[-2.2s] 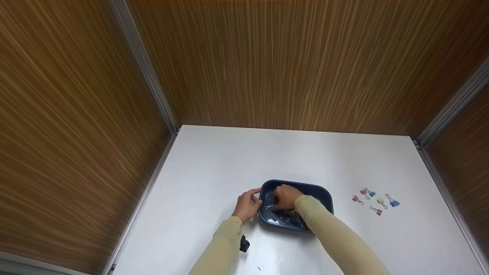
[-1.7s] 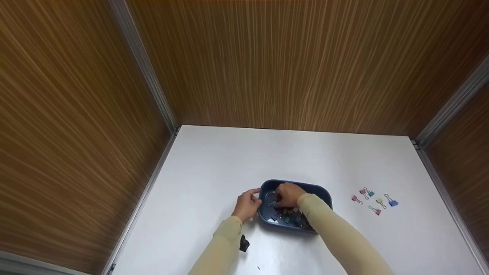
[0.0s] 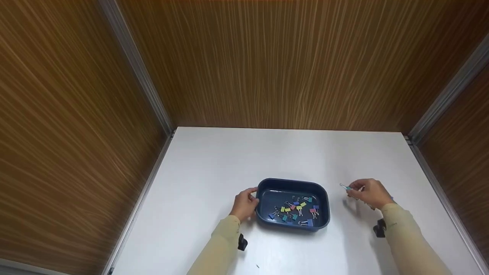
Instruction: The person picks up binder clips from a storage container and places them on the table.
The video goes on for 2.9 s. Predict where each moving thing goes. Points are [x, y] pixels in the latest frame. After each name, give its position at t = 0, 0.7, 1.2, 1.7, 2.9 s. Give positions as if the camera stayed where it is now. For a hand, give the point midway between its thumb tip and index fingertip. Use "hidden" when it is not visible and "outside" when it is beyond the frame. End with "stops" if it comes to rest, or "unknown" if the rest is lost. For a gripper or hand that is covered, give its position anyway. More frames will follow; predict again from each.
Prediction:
teal binder clip: hidden [374, 205] [376, 215] [375, 217] hidden

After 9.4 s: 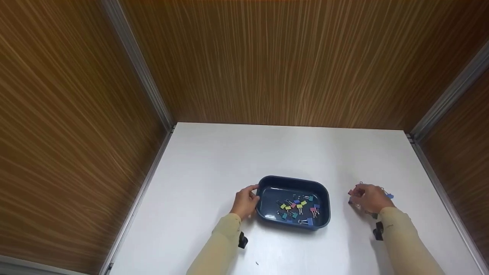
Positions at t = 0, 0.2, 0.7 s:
right hand: [355, 195] [351, 188] [331, 180]

